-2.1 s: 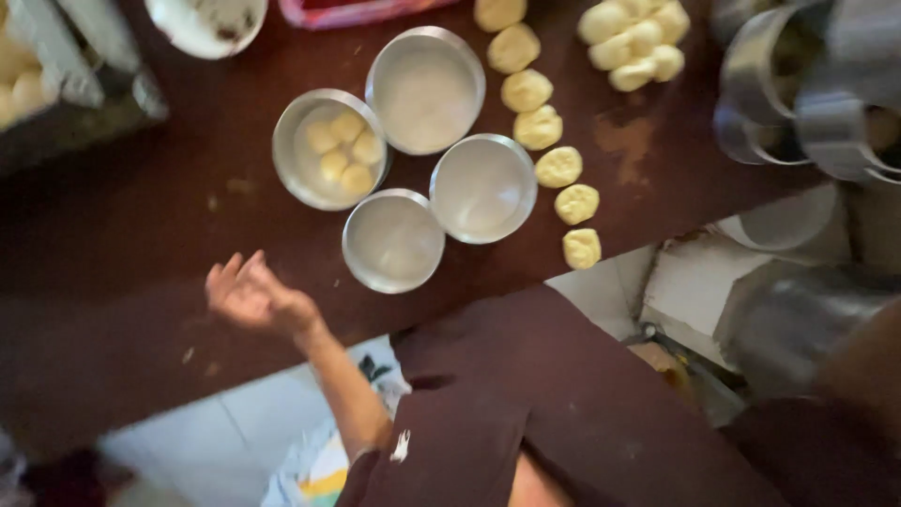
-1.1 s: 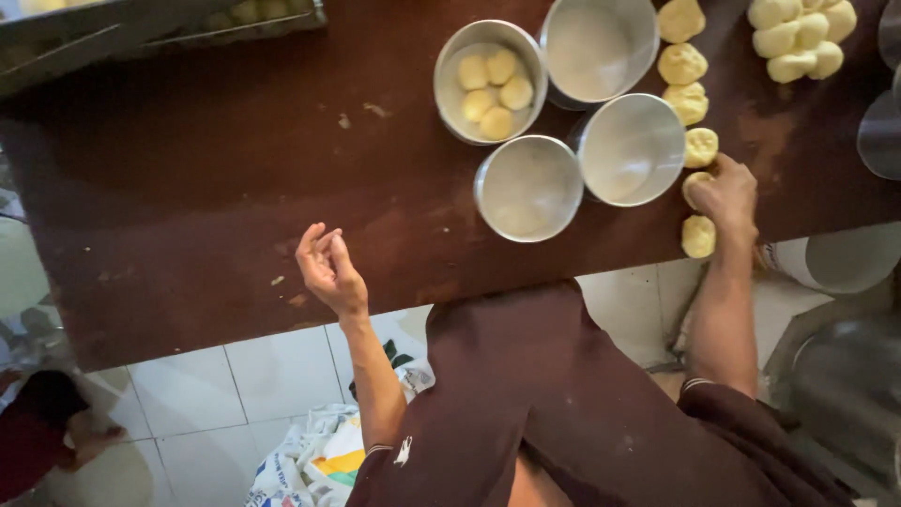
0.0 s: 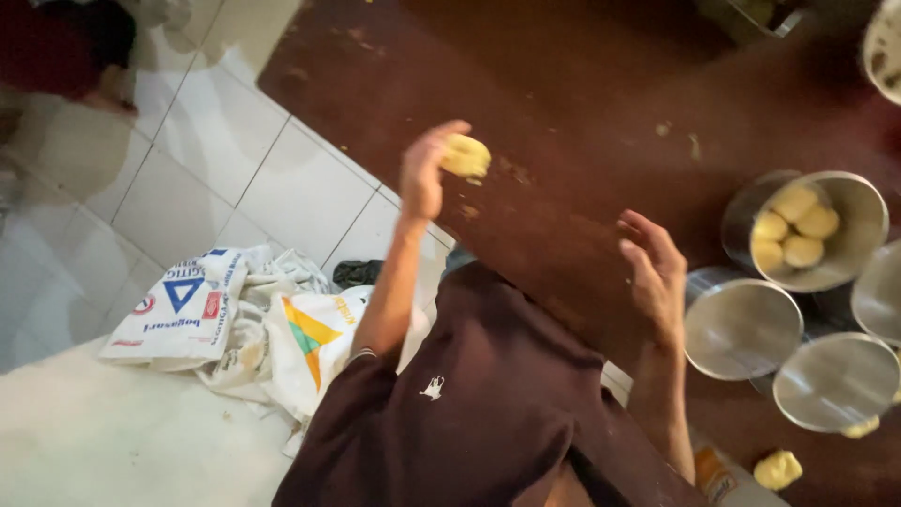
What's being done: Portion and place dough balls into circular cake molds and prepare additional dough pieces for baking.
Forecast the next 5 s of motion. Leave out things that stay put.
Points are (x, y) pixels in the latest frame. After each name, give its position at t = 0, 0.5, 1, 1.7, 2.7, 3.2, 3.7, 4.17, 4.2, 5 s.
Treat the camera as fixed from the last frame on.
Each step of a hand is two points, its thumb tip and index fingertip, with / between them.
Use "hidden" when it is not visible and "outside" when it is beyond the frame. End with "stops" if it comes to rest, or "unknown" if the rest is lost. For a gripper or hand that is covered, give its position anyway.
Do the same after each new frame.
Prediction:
yellow dough piece: (465, 155) (363, 115) (352, 192) stops
yellow dough piece: (777, 469) (777, 469) (777, 469) (825, 505) (516, 191) (423, 98) (420, 107) (385, 157) stops
yellow dough piece: (862, 425) (862, 425) (862, 425) (862, 425) (862, 425) (862, 425) (862, 425) (862, 425) (862, 425) (815, 412)
left hand: (438, 145)/(462, 127) (354, 92)/(358, 82) (433, 138)/(397, 87) (675, 252)/(692, 224) (510, 167)/(515, 167) (415, 144)/(406, 94) (421, 97)/(425, 83) (531, 180)/(528, 135) (544, 191)/(540, 144) (687, 333)/(704, 295)
right hand: (627, 246)/(630, 214) (606, 235)/(616, 209) (687, 275)/(702, 254) outside (513, 210)/(530, 171) (420, 156)/(414, 120) (605, 250)/(624, 226) outside outside (835, 436)/(871, 419)

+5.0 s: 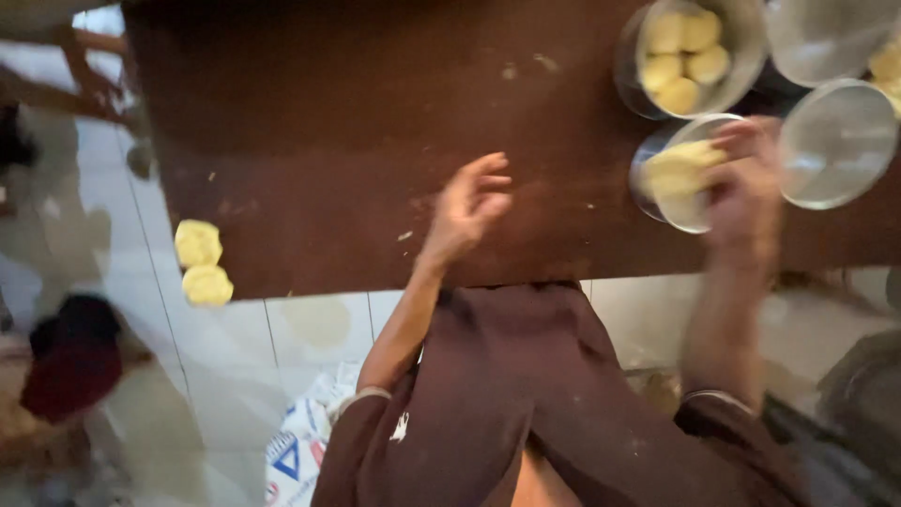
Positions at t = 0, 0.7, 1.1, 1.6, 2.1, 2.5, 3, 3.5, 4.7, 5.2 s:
yellow dough piece: (683, 169) (268, 214) (181, 194) (170, 236) stops
yellow dough piece: (891, 93) (891, 93) (891, 93) (891, 93) (891, 93) outside (390, 206) (209, 228) (160, 211) (160, 211)
left hand: (505, 198)/(498, 154) (247, 179)/(269, 192) (137, 247)/(109, 214) (213, 188)/(186, 169) (396, 172)/(384, 145) (397, 179)/(387, 158) (395, 207)/(387, 195) (149, 216)/(180, 184) (376, 170)/(362, 140) (376, 190)/(373, 175)
right hand: (719, 175)/(733, 134) (294, 231)/(254, 205) (212, 235)/(187, 199) (429, 230)/(424, 196) (874, 130)/(869, 122) outside (413, 192)/(384, 186) (220, 230)/(211, 207) (863, 219)/(873, 202) unknown

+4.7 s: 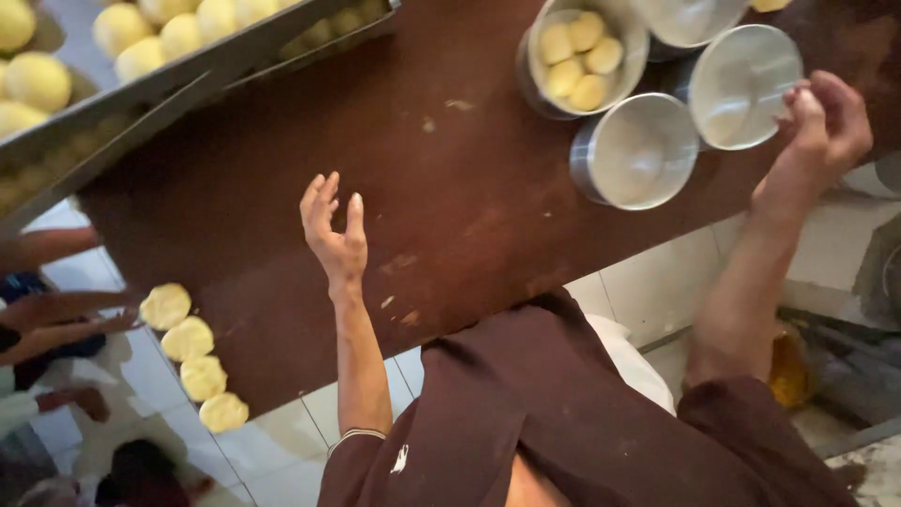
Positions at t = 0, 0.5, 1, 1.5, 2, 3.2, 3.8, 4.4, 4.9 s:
yellow dough piece: (769, 4) (769, 4) (462, 195) (336, 273) (346, 273) (236, 222) (241, 205) stops
yellow dough piece: hidden hidden hidden (395, 266) (425, 267) (425, 267) (521, 207) (451, 242) (374, 283)
yellow dough piece: hidden hidden hidden (444, 243) (536, 198) stops
left hand: (353, 199)/(333, 176) (359, 216)/(352, 204) (358, 246)/(348, 235) (351, 269)/(350, 262) (356, 288)/(345, 273) (272, 249)/(225, 236) (522, 197)/(515, 175) (434, 232)/(437, 232) (339, 261)/(347, 265)

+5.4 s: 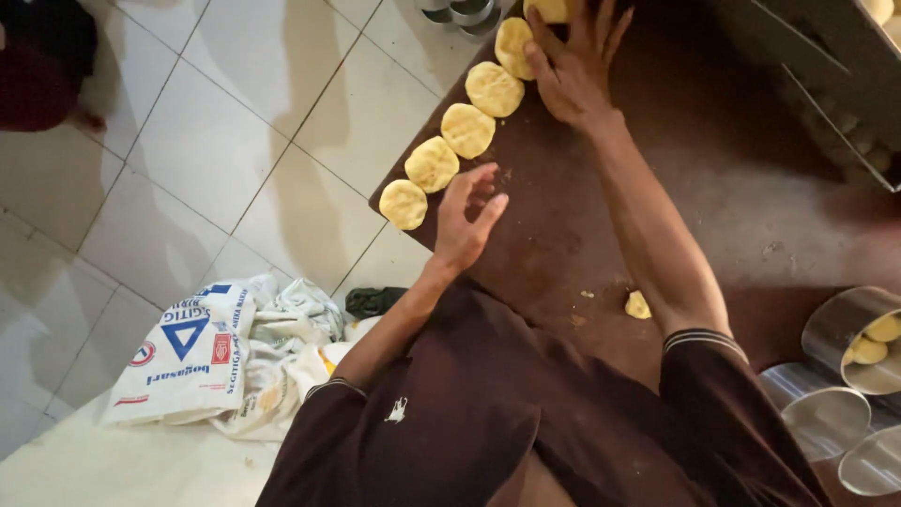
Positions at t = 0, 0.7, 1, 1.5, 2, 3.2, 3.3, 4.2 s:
yellow dough piece: (639, 304) (665, 282) (670, 287) (580, 202) (547, 184) (453, 239) stops
left hand: (504, 200)/(496, 169) (678, 300)/(693, 281) (718, 295)/(710, 289) (592, 166)/(589, 176) (547, 143)/(545, 130) (440, 215)/(445, 189) (476, 211)/(477, 188) (660, 245)/(672, 233)
right hand: (532, 45)/(538, 5) (773, 314)/(778, 304) (689, 307)/(700, 285) (620, 212)/(614, 186) (571, 184)/(568, 162) (518, 253)/(522, 238) (575, 257)/(582, 244) (817, 374)/(832, 371)

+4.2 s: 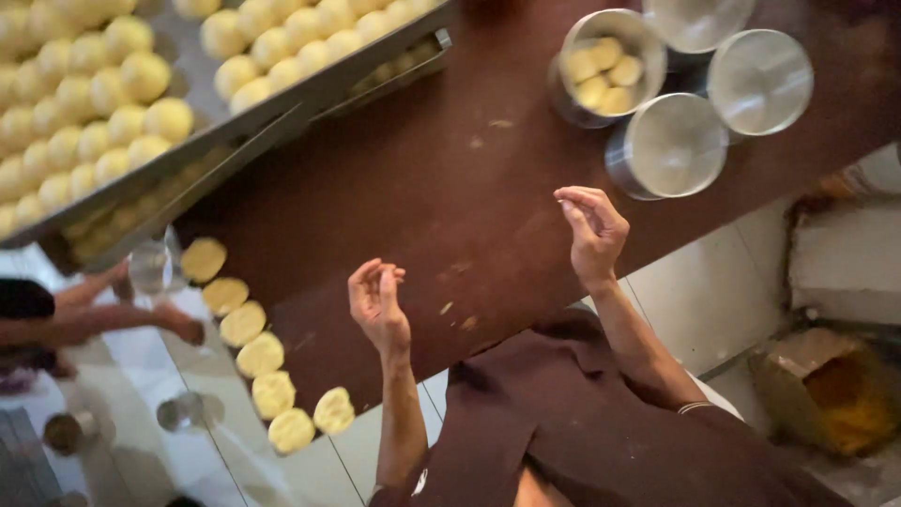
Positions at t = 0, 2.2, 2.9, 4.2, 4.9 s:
clump of dough balls: hidden (627, 68) (402, 235) (463, 291) (465, 257)
left hand: (387, 276)/(381, 263) (381, 304)/(355, 285) (388, 276)/(378, 273) (414, 300)/(407, 277) (455, 286)/(434, 286)
right hand: (568, 202)/(564, 193) outside (473, 148)/(466, 140) (493, 235)/(467, 261) (482, 307)/(479, 283)

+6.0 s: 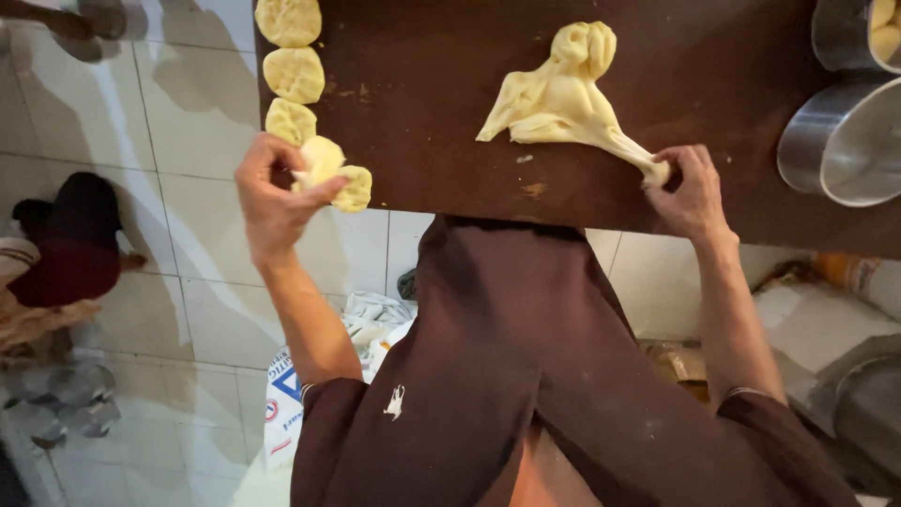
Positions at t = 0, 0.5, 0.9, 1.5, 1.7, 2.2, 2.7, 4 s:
clump of dough balls: (567, 99) (522, 94) (522, 94) (560, 76) (566, 76) (552, 82) (516, 103) (534, 99)
yellow dough piece: (318, 162) (432, 164) (388, 156) (341, 129) stops
yellow dough piece: hidden hidden hidden hidden hidden (296, 64) (391, 120) (364, 68)
left hand: (344, 177)/(300, 171) (443, 174)/(409, 167) (321, 170)/(315, 116) (505, 94)/(482, 53) (521, 98)/(521, 69) (343, 84)/(318, 71) (382, 89)/(383, 102) (355, 70)/(348, 59)
right hand: (644, 189)/(663, 155) (438, 186)/(437, 154) (394, 162)/(384, 147) (521, 130)/(534, 84) (528, 131)/(557, 78) (509, 143)/(545, 80) (395, 141)/(394, 102) (538, 138)/(541, 114)

